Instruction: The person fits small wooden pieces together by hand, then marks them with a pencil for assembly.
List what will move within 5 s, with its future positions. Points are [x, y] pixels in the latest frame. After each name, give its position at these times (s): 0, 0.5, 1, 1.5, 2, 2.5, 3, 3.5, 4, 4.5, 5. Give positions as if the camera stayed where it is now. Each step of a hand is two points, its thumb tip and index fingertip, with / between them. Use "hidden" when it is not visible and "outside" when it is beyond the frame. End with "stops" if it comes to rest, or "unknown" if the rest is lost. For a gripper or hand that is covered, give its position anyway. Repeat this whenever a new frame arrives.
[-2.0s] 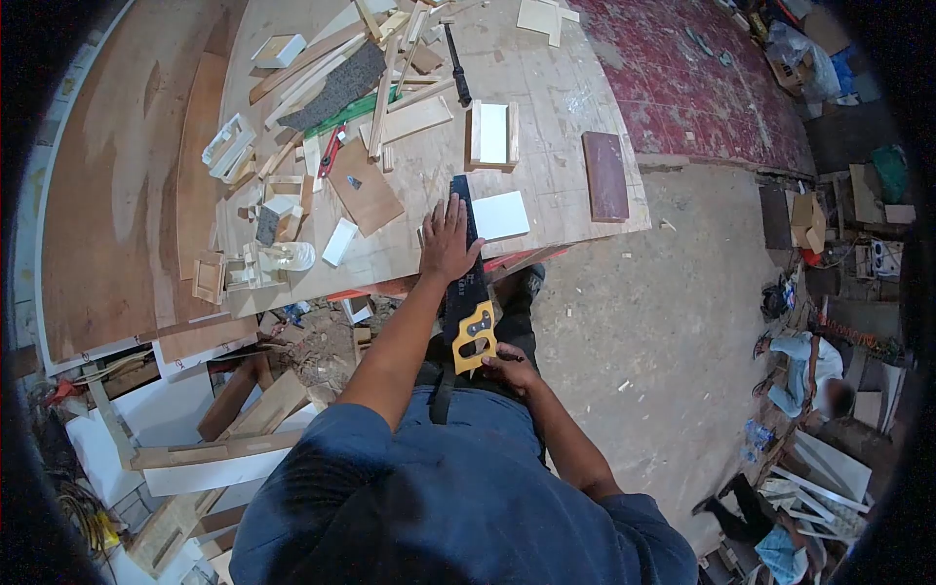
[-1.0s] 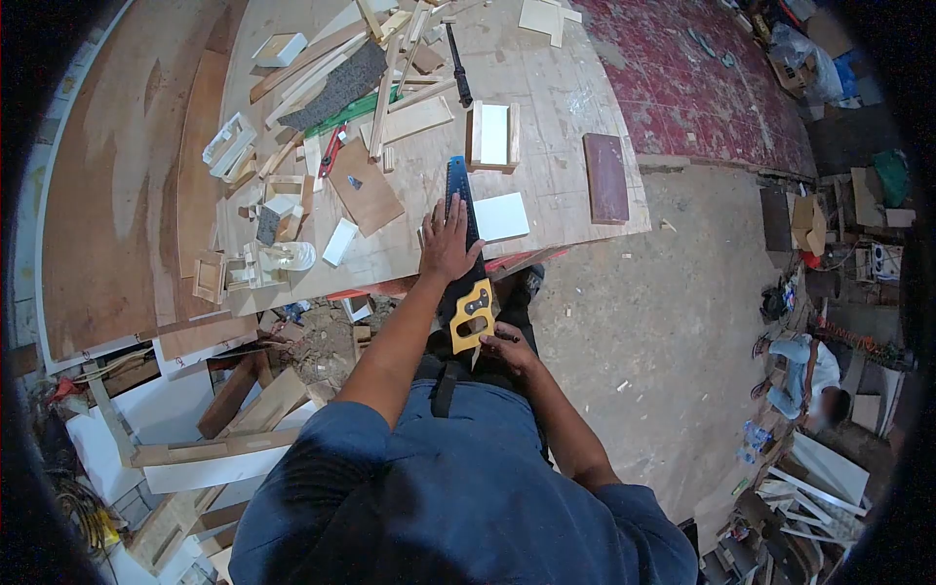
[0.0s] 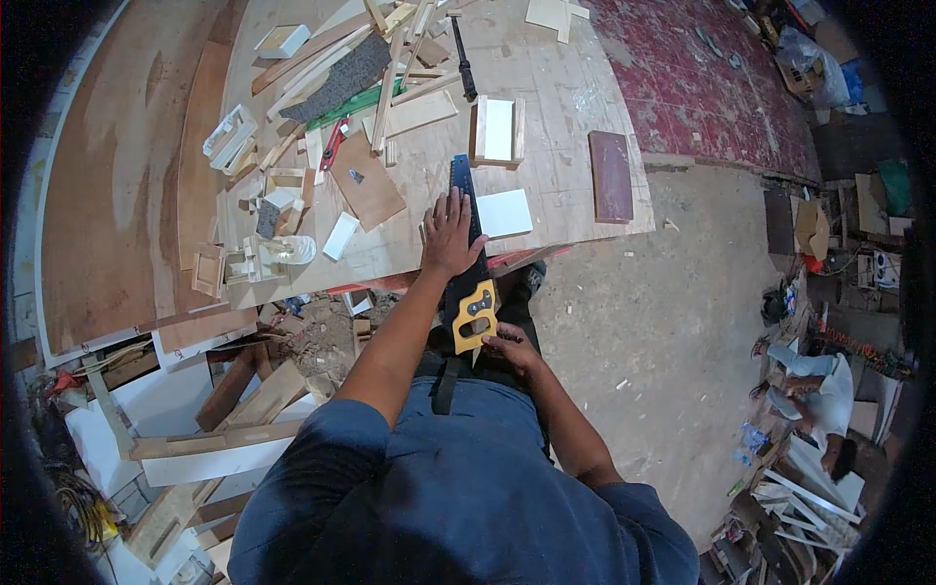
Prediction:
dark pencil: [507, 338] [508, 336] [507, 336] [508, 335] [535, 299] [493, 221] [488, 218] [487, 218] [489, 234] [492, 239] [514, 317]
right hand: [485, 336]/[482, 332] [484, 335]/[482, 332] [484, 336]/[483, 332] [485, 335]/[483, 333] [520, 286]/[521, 285] [482, 213]/[486, 205] [478, 208]/[483, 202] [477, 209]/[483, 204] [481, 225]/[487, 221] [482, 231]/[488, 229] [504, 306]/[504, 304]

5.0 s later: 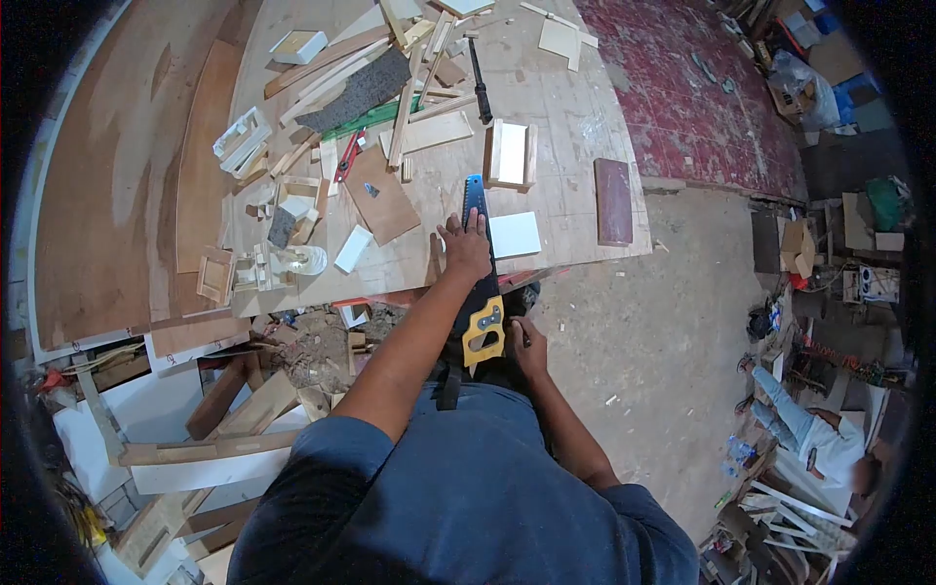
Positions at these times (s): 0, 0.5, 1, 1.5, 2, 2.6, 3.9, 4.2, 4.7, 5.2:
hand saw with yellow handle: [481, 287] [479, 282] [556, 258] [589, 228] [572, 145] [580, 138] stops
maroon sanding block: [613, 202] [613, 202] [613, 202] [613, 202] [613, 202] [610, 190] [568, 92] [584, 97] stops
dark pencil: [524, 333] hidden hidden hidden hidden hidden hidden hidden [624, 181] [621, 187]
left hand: [480, 254]/[478, 215] [489, 259]/[483, 214] [477, 259]/[456, 214] [482, 277]/[465, 223] stops
right hand: [515, 323]/[513, 321] [506, 302]/[489, 309] [572, 294]/[557, 302] [601, 257]/[598, 268] [585, 166]/[587, 174] [609, 200]/[631, 179] [578, 121]/[583, 84] [594, 182]/[605, 153] [601, 207]/[616, 174] [600, 208]/[612, 189]

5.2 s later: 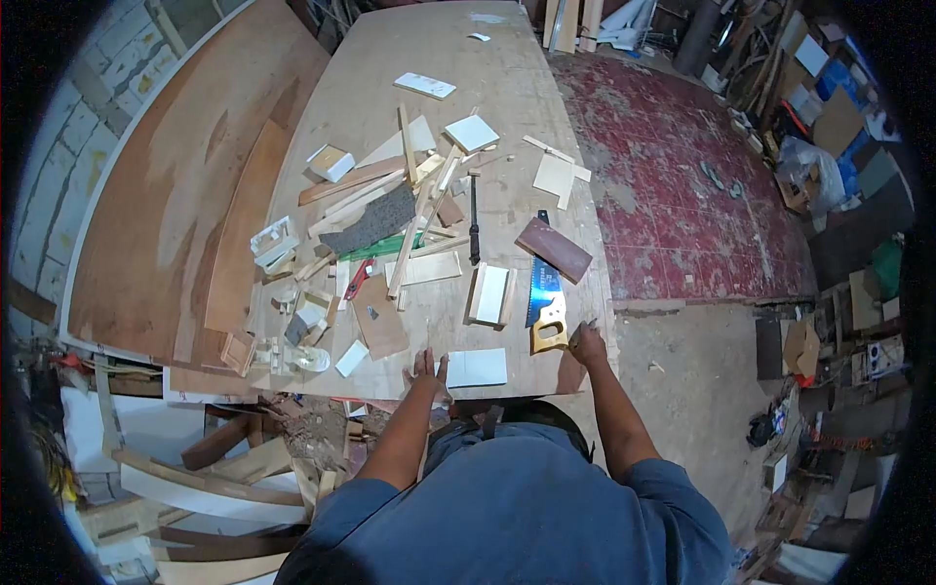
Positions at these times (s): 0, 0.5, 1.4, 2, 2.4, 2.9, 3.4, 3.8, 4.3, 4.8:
white notched board: [469, 369] [469, 369] [469, 369] [473, 370] [492, 374] [513, 369] [515, 371] [517, 373] [517, 370] [500, 387]
dark pencil: [591, 325] [587, 331] [587, 315] [586, 303] [597, 319] [609, 339] [610, 340] [605, 339] [573, 352] [539, 355]
left hand: [451, 404]/[444, 354] [453, 405]/[443, 353] [450, 404]/[443, 353] [455, 403]/[416, 378] [463, 399]/[437, 363] [477, 379]/[473, 342] [499, 388]/[469, 356] [511, 392]/[473, 368] [503, 384]/[470, 375] [498, 409]/[460, 411]
right hand: [569, 345]/[582, 327] [573, 342]/[579, 333] [559, 358]/[572, 321] [575, 330]/[579, 305] [617, 339]/[613, 333] [611, 348]/[609, 341] [610, 356]/[608, 349] [607, 357]/[601, 348] [579, 375]/[567, 354] [548, 400]/[536, 359]

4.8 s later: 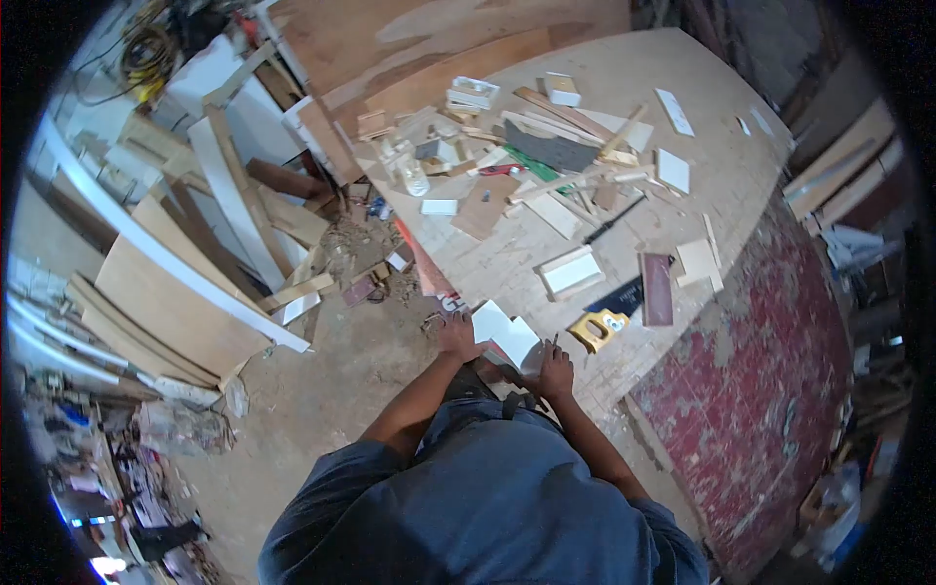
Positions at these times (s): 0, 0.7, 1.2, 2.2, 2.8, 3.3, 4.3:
white notched board: [505, 332] [443, 304] [501, 311] [535, 337] stops
dark pencil: [554, 342] [491, 303] [550, 324] [583, 367] [574, 372] stops
left hand: [486, 343]/[463, 314] [420, 319]/[395, 297] [476, 315]/[463, 288] [510, 325]/[508, 298] [511, 327]/[504, 300] [509, 314]/[511, 306] [511, 323]/[508, 302]
right hand: [521, 379]/[549, 343] [470, 342]/[484, 301] [514, 357]/[542, 330] [559, 396]/[573, 369] [561, 396]/[572, 370] [559, 380]/[572, 370] [569, 380]/[573, 379]

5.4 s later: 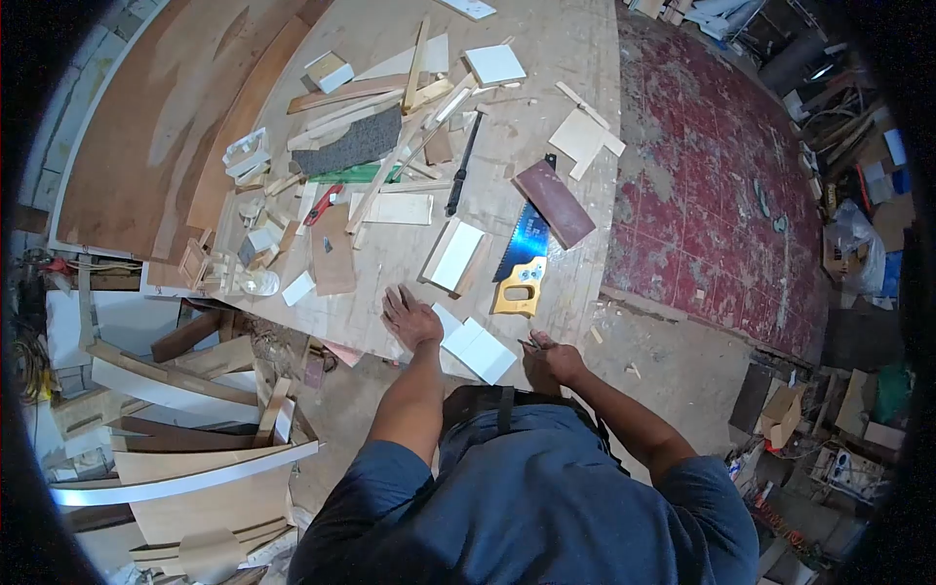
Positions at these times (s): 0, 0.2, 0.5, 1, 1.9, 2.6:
dark pencil: [529, 345] [530, 344] [532, 344] [531, 345] [582, 391] [560, 375]
small blue-grey piece: [328, 246] [328, 246] [328, 246] [328, 246] [330, 247] [402, 268]
left hand: [420, 304]/[400, 286] [421, 305]/[400, 285] [421, 305]/[398, 285] [422, 306]/[399, 286] [363, 247]/[345, 237] [399, 272]/[398, 264]
right hand: [542, 360]/[532, 347] [541, 356]/[527, 343] [542, 357]/[526, 343] [534, 358]/[524, 345] [572, 404]/[567, 390] [549, 390]/[546, 373]

